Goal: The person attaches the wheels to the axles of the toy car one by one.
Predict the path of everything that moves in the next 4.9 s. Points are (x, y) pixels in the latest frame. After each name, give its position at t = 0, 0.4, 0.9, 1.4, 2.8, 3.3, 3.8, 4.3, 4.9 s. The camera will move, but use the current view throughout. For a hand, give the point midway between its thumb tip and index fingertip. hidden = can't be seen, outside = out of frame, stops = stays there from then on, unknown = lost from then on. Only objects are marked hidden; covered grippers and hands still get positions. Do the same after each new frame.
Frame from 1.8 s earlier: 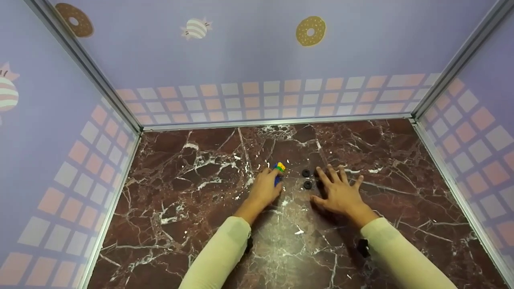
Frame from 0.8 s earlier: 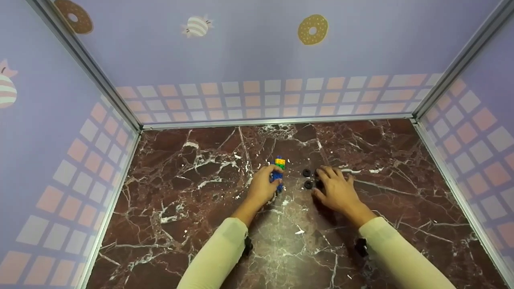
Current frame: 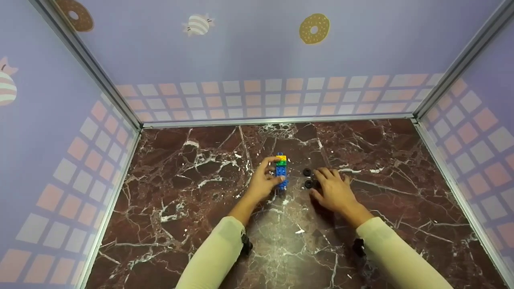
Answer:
small black toy wheel: (308, 184) (308, 184) (308, 184) (309, 185) (310, 181) (313, 176) (315, 171) (311, 168) (304, 167)
right hand: (309, 177) (307, 179) (305, 181) (305, 181) (305, 177) (309, 173) (311, 167) (307, 165) (300, 165)

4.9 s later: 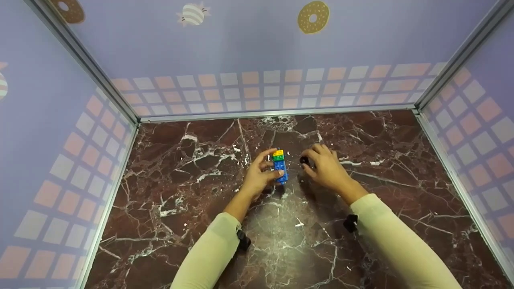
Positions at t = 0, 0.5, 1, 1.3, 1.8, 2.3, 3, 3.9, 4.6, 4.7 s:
small black toy wheel: (304, 160) (300, 160) (297, 160) (295, 160) (293, 159) stops
right hand: (299, 158) (295, 157) (292, 157) (291, 157) stops

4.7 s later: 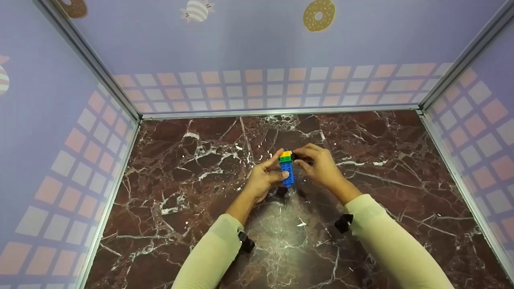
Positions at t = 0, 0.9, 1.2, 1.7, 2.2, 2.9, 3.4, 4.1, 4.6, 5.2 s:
right hand: (291, 154) (291, 152) (292, 153) (291, 153) (292, 154) (292, 154) (292, 154) (294, 154) (303, 163) (315, 169)

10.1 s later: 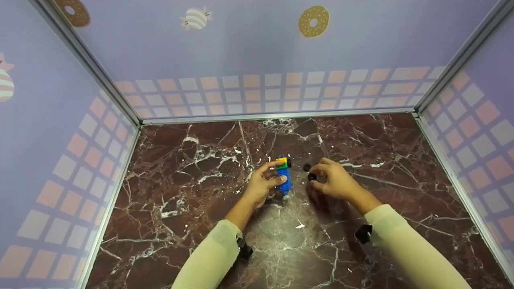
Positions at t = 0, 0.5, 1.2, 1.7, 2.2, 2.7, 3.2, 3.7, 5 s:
small black toy wheel: (312, 177) (309, 177) (306, 178) (302, 179) (299, 180) (297, 182) stops
right hand: (308, 175) (305, 175) (302, 176) (298, 177) (296, 178) (294, 180) (293, 181) stops

